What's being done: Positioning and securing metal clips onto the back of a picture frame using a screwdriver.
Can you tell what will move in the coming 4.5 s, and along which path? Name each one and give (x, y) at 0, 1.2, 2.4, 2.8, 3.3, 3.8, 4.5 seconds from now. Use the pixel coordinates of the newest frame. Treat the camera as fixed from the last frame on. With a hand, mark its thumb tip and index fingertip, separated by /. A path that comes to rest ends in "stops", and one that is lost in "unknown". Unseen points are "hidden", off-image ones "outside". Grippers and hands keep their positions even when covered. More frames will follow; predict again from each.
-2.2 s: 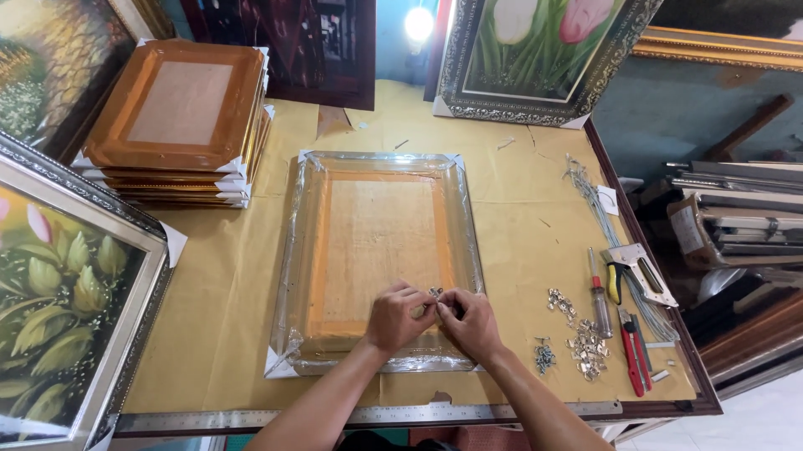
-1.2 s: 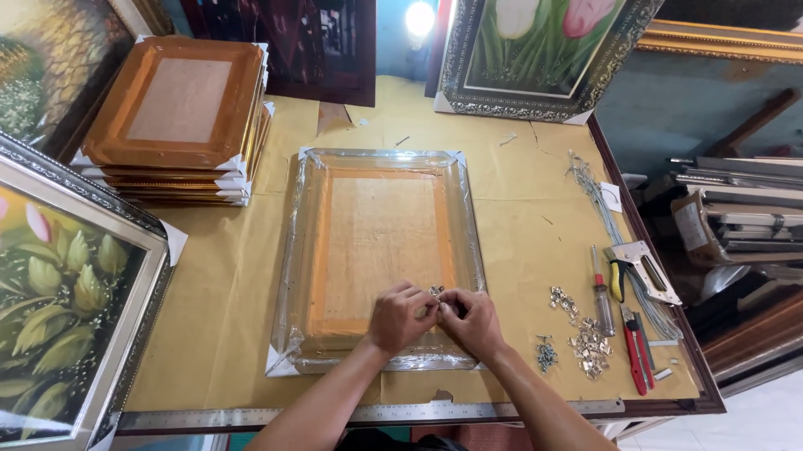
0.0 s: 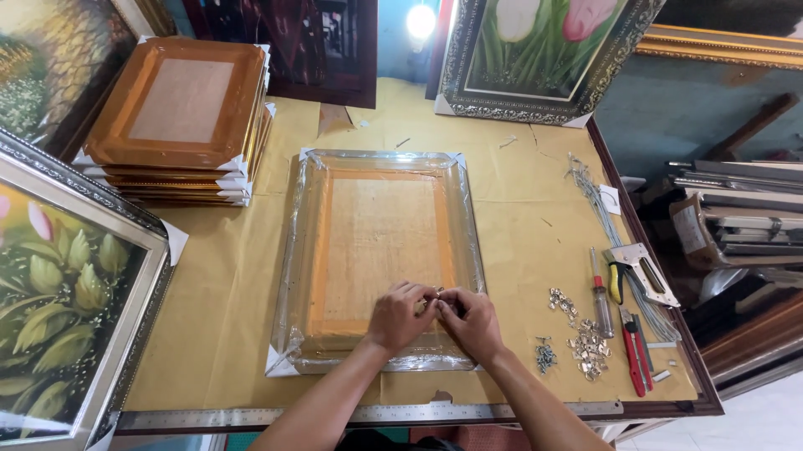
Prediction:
small metal hanger clip: (437, 297) (439, 296) hidden (428, 284) (419, 279) (420, 280) (426, 281)
left hand: (434, 303)/(434, 300) (433, 303)/(435, 299) (420, 293)/(420, 290) (427, 294)/(426, 286) (417, 282)/(420, 280) (419, 284)/(419, 283) (425, 288)/(423, 278)
right hand: (434, 307)/(431, 299) (441, 305)/(439, 301) (443, 288)/(443, 279) (434, 285)/(433, 283) (433, 293)/(432, 289) (436, 280)/(432, 277) (430, 290)/(426, 280)

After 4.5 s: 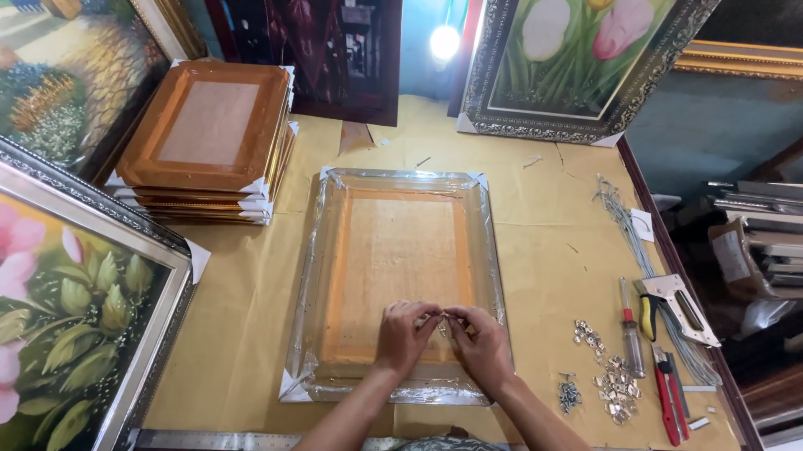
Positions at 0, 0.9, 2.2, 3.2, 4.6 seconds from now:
small metal hanger clip: (444, 313) (445, 315) (431, 301) (445, 307) (442, 314)
left hand: (443, 319)/(440, 309) (442, 319)/(441, 313) (425, 304)/(425, 306) (437, 308)/(436, 310) (437, 314)/(437, 312)
right hand: (448, 323)/(443, 312) (449, 323)/(451, 308) (438, 329)/(444, 328) (452, 309)/(457, 285) (445, 316)/(452, 297)

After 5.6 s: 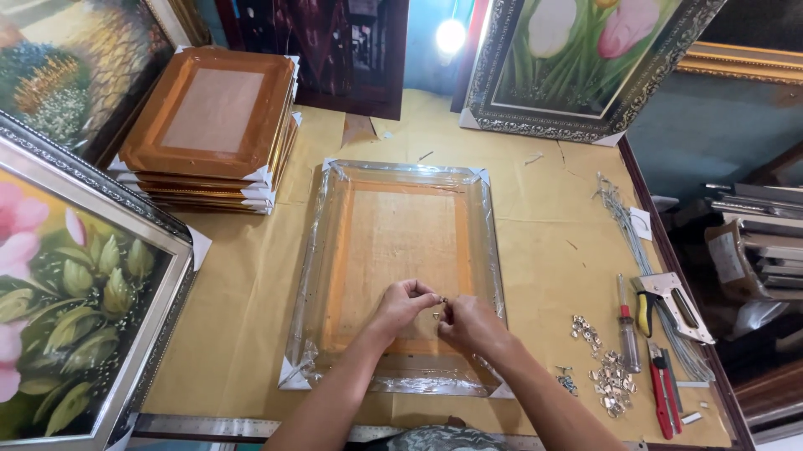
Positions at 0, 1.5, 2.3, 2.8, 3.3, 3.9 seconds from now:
right hand: (439, 329)/(448, 329) (451, 299)/(448, 284) (448, 299)/(444, 296) stops

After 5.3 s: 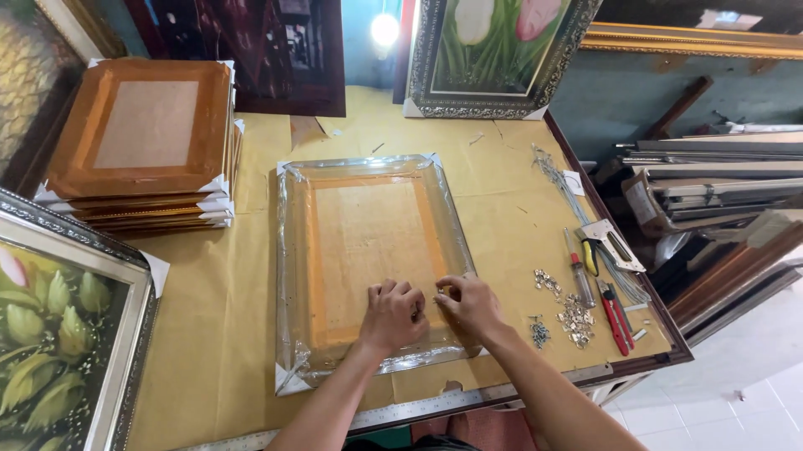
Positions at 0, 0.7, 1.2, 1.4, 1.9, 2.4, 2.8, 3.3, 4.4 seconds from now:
small metal hanger clip: hidden (416, 286) (402, 272) (401, 272) (406, 277) (414, 280) stops
left hand: (421, 319)/(417, 313) (422, 299)/(420, 288) (400, 279)/(401, 272) (399, 277)/(399, 271) (402, 283)/(405, 277) (404, 282)/(410, 280) (407, 287)/(410, 280) stops
right hand: (438, 296)/(438, 285) (422, 286)/(421, 279) (417, 293)/(418, 293) (417, 292)/(425, 298) (420, 275)/(424, 275) (420, 280)/(423, 265) (417, 285)/(420, 267) (433, 299)/(438, 295) (423, 304)/(437, 309)

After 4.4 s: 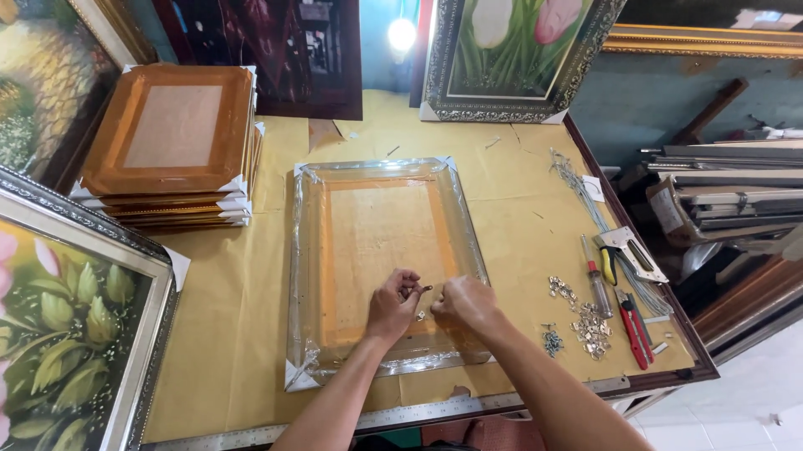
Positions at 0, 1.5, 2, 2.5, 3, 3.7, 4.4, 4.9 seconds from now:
right hand: (432, 308)/(446, 313) (434, 299)/(430, 285) (429, 299)/(430, 285) (432, 295)/(434, 285) (453, 310)/(453, 299) (446, 271)/(444, 267) (435, 289)/(432, 271) (433, 291)/(432, 274)

